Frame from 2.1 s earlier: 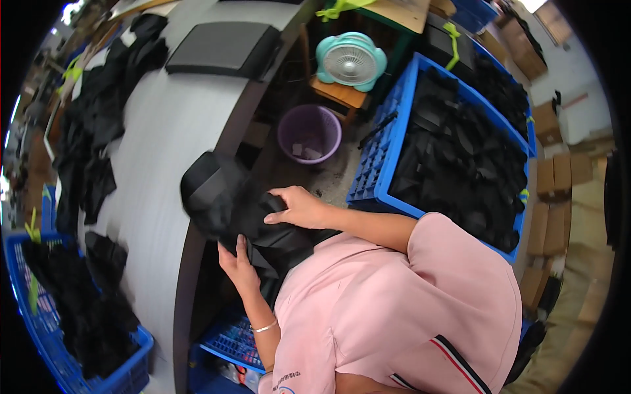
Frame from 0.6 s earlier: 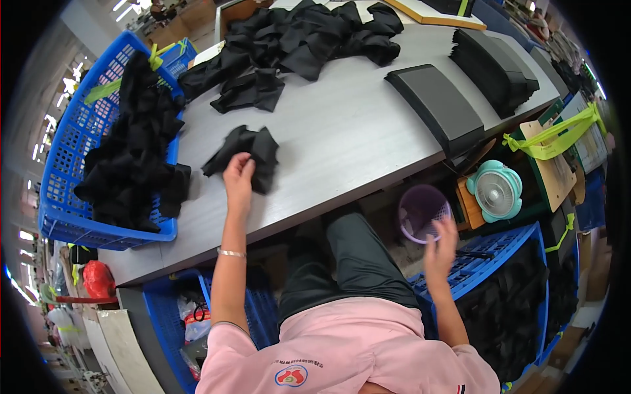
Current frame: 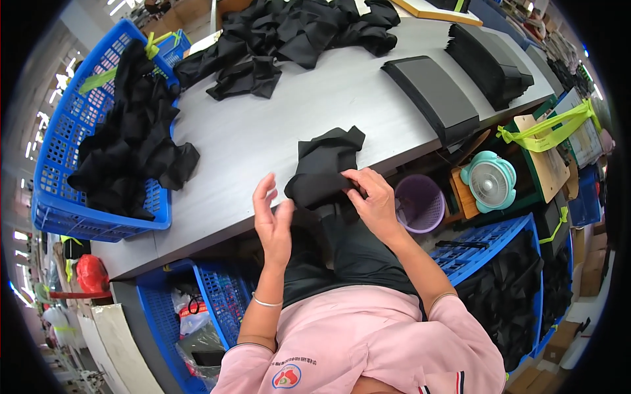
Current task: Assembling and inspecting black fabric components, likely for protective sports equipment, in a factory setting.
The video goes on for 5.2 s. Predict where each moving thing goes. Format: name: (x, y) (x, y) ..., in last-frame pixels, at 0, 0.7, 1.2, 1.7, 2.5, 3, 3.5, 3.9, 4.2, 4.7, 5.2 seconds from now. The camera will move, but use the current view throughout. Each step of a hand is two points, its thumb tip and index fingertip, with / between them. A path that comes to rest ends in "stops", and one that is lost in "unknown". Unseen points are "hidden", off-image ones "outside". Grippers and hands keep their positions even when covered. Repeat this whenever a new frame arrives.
black fabric sleeve: (323, 169) (336, 174) (375, 208) (383, 195) (304, 213) (335, 235) (368, 274) (300, 235) (305, 246) (331, 246) (308, 228)
left hand: (286, 199)/(273, 177) (363, 220)/(361, 219) (347, 197)/(333, 178) (356, 199)/(331, 168) (271, 140)/(278, 142) (316, 178)/(326, 179) (325, 256)/(318, 244) (304, 186)/(307, 165) (300, 199)/(318, 173) (311, 204)/(309, 180) (334, 227)/(332, 196)
right hand: (350, 189)/(347, 174) (338, 210)/(333, 200) (345, 177)/(357, 144) (353, 175)/(350, 159) (331, 264)/(321, 246) (361, 198)/(360, 200) (315, 255)/(311, 252) (362, 217)/(356, 221) (345, 230)/(349, 224) (371, 170)/(357, 170) (354, 219)/(343, 205)

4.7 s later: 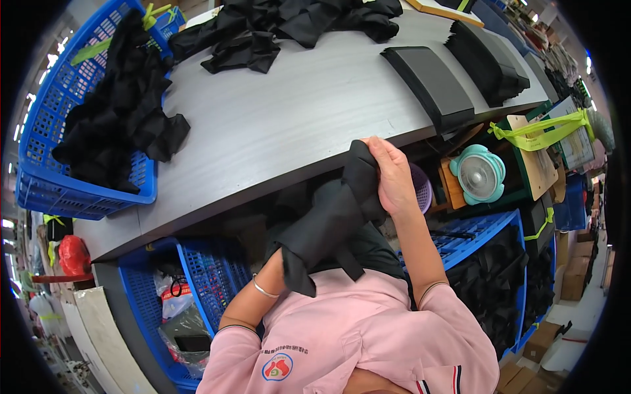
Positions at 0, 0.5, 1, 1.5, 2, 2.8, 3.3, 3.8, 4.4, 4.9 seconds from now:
black fabric sleeve: (330, 219) (306, 200) (298, 141) (313, 127) (308, 113) (310, 107) (310, 107) (310, 107) (310, 107) (308, 101)
dark gray flexible insert sheet: (432, 82) (432, 82) (432, 82) (432, 82) (432, 82) (432, 82) (435, 69) (380, 147) (356, 193) (346, 189)
left hand: (309, 176)/(308, 153) (331, 202)/(331, 169) (278, 171)/(287, 161) (308, 178)/(287, 151) (274, 154)/(262, 131) (287, 146)/(268, 118) (290, 246)/(291, 224) (370, 195)/(374, 182) (372, 200)/(387, 195) (303, 164)/(305, 143)
right hand: (371, 146)/(357, 146) (350, 195)/(341, 179) (356, 108)/(355, 104) (345, 169)/(340, 164) (340, 143)/(347, 137) (386, 115)/(394, 101) (443, 88)/(445, 89) (383, 195)/(386, 188) (391, 224)/(401, 213) (371, 214)/(369, 192)

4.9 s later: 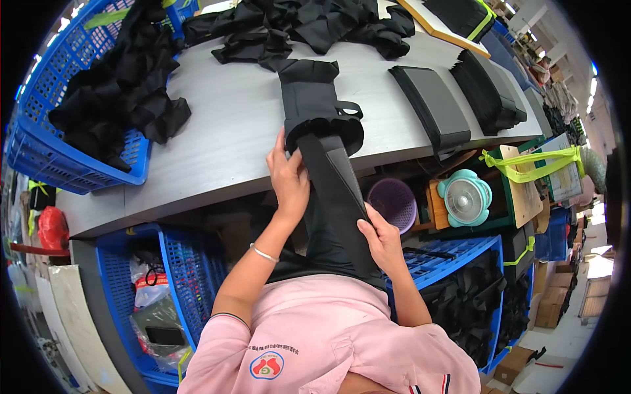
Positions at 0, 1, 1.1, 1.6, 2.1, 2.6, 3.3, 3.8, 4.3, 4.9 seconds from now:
black fabric sleeve: (315, 106) (367, 143) (369, 143) (368, 148) (369, 143) (359, 140) (337, 143) (314, 176) (336, 203) (324, 201)
dark gray flexible insert sheet: (340, 197) hidden hidden hidden hidden hidden hidden hidden (345, 171) (318, 162)
left hand: (301, 167)/(306, 147) (345, 199)/(342, 161) (341, 198)/(347, 163) (347, 206)/(360, 174) (322, 203)/(325, 174) (320, 194)/(327, 184) (303, 193)/(288, 174) (291, 184)/(290, 173) (305, 197)/(317, 194) (299, 193)/(304, 188)
right hand: (361, 224)/(362, 203) (382, 165)/(371, 152) (381, 169)/(371, 154) (383, 170)/(370, 160) (350, 177)/(360, 161) (331, 195)/(333, 181) (317, 201)/(315, 190) (310, 234)/(309, 225) (362, 209)/(357, 201) (397, 197)/(386, 192)

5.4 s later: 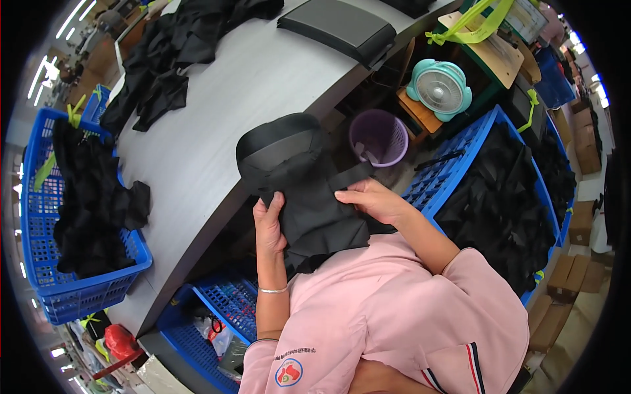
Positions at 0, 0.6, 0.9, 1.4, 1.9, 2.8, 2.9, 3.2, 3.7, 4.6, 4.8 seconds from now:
black fabric sleeve: (304, 192) (284, 184) (295, 186) (283, 175) (337, 158) hidden hidden hidden hidden hidden hidden
black fabric sleeve: (135, 204) (135, 204) (135, 204) (135, 204) (135, 204) (135, 204) (133, 206) (153, 181) (221, 159) (278, 160) (288, 157)
dark gray flexible insert sheet: (281, 155) (258, 155) (263, 153) (241, 156) (300, 132) hidden hidden hidden hidden hidden hidden
left hand: (277, 194)/(279, 182) (286, 193)/(281, 188) (287, 199)/(286, 187) (275, 191)/(275, 184) (307, 181)/(306, 166) (134, 212)/(123, 212) (137, 212)/(126, 212) (160, 196)/(158, 190) (220, 201)/(191, 198) (353, 204)/(350, 205) (326, 190)/(325, 191)
right hand: (337, 197)/(332, 200) (318, 191)/(325, 185) (335, 181)/(335, 174) (348, 171)/(357, 168) (370, 177)/(374, 159) (464, 146)/(469, 138) (455, 140)/(459, 133) (308, 173)/(302, 157) (252, 152)/(238, 146) (252, 122)/(248, 126) (268, 121)/(260, 130)

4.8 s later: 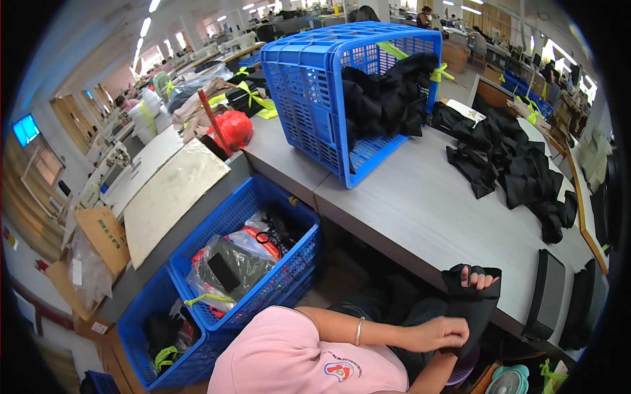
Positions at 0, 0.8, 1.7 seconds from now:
black fabric sleeve: (471, 307) (451, 285) (430, 323)
left hand: (459, 343)/(457, 342) (453, 235)/(451, 238) (453, 268)/(450, 282)
right hand: (491, 285)/(486, 281) (431, 315)/(432, 310) (471, 324)/(466, 315)

